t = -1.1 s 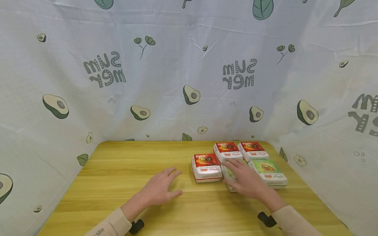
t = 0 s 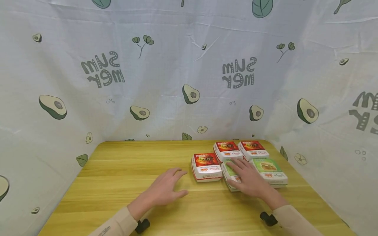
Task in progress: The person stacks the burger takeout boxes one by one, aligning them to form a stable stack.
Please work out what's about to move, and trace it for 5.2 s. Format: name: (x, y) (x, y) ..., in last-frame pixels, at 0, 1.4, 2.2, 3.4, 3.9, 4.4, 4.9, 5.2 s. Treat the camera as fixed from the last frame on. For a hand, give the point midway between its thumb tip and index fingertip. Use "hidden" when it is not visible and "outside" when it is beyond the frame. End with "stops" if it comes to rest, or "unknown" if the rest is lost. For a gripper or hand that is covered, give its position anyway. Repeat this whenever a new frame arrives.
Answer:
red and white burger box: (207, 167) (208, 167) (206, 167) (192, 167) (186, 166) stops
left hand: (195, 182) (213, 167) (211, 168) (197, 168) (191, 168) stops

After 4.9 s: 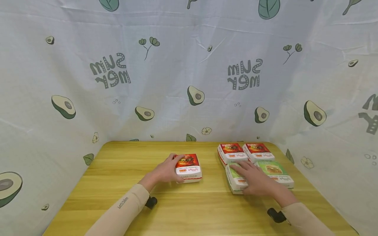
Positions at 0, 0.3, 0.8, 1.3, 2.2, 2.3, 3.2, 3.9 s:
green and white burger box: (243, 178) (243, 177) (239, 177) (231, 174) (217, 166) (216, 166) (207, 161) (201, 159)
right hand: (243, 180) (242, 179) (240, 178) (233, 176) (221, 167) (220, 167) (211, 162) (204, 160)

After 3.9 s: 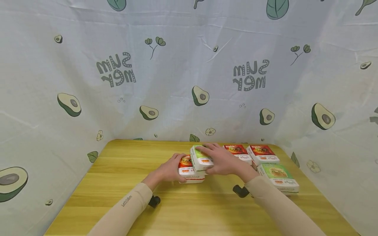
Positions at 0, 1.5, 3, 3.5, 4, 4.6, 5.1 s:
red and white burger box: (190, 169) (192, 173) (191, 175) stops
green and white burger box: (204, 160) (195, 160) (192, 160) stops
left hand: (194, 168) (193, 169) (193, 168) (193, 169) (195, 169) (192, 159) (196, 159)
right hand: (208, 160) (203, 162) (199, 163) stops

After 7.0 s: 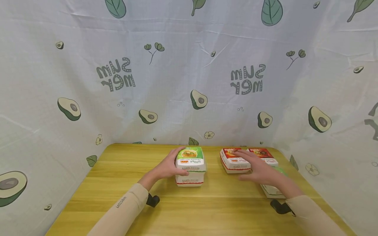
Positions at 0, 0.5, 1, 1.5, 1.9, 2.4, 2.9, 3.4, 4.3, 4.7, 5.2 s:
right hand: (242, 167) (254, 171) (265, 175) (274, 179) (278, 180) (280, 184) (281, 186) (280, 187) (278, 187) stops

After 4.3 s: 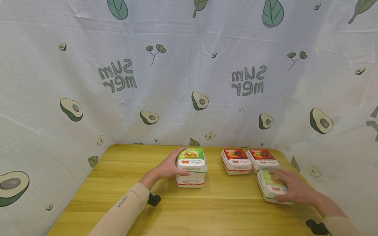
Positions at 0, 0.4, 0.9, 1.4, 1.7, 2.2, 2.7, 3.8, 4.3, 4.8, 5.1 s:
green and white burger box: (278, 186) (277, 186) (275, 185) (270, 182) (265, 179) (258, 175) (253, 169) (236, 159) (229, 156) (224, 153) (220, 153)
right hand: (279, 188) (279, 188) (277, 187) (272, 183) (268, 181) (263, 175) (256, 170) (240, 159) (233, 156) (228, 153) (225, 153)

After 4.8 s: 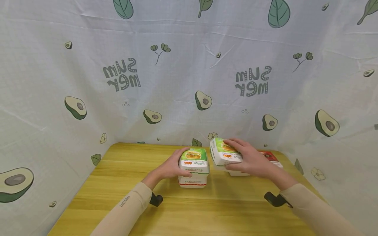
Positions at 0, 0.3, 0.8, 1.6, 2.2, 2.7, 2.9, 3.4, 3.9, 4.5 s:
green and white burger box: (227, 154) (223, 154) (216, 151) (207, 148) (203, 149) (201, 150) (200, 151) (198, 151) stops
right hand: (231, 154) (228, 154) (221, 151) (211, 148) (208, 150) (207, 149) (207, 150) (205, 151) stops

